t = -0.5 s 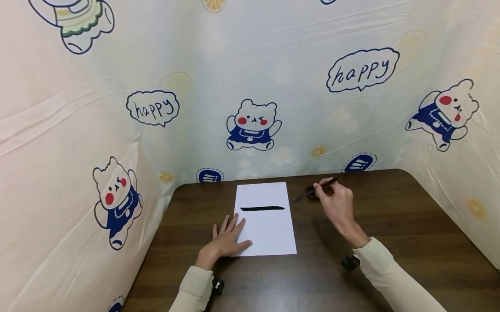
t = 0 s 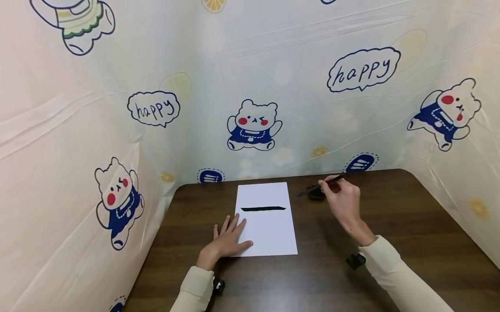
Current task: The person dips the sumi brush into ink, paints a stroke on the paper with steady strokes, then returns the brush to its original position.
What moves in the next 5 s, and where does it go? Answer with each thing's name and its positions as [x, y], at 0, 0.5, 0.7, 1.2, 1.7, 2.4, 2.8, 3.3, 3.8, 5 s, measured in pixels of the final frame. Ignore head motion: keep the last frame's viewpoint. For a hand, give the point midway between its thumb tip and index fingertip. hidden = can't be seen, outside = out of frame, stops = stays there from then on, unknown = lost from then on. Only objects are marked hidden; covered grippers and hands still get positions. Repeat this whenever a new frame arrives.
thin dark sumi brush: [322, 185] [326, 183] [330, 180] [339, 178] [342, 177] [343, 177] [342, 178] [342, 181] [340, 190] [334, 201]
right hand: [315, 182] [322, 178] [325, 178] [332, 175] [336, 175] [336, 176] [335, 178] [334, 183] [331, 191] [328, 208]

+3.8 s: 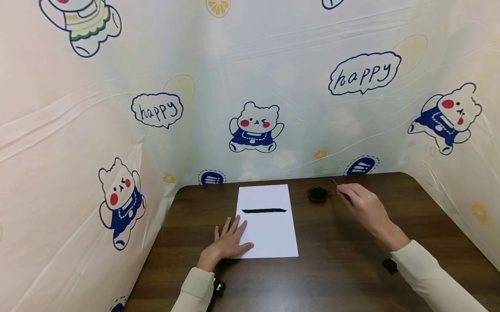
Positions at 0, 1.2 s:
thin dark sumi brush: [341, 192] [335, 203]
right hand: [332, 193] [329, 209]

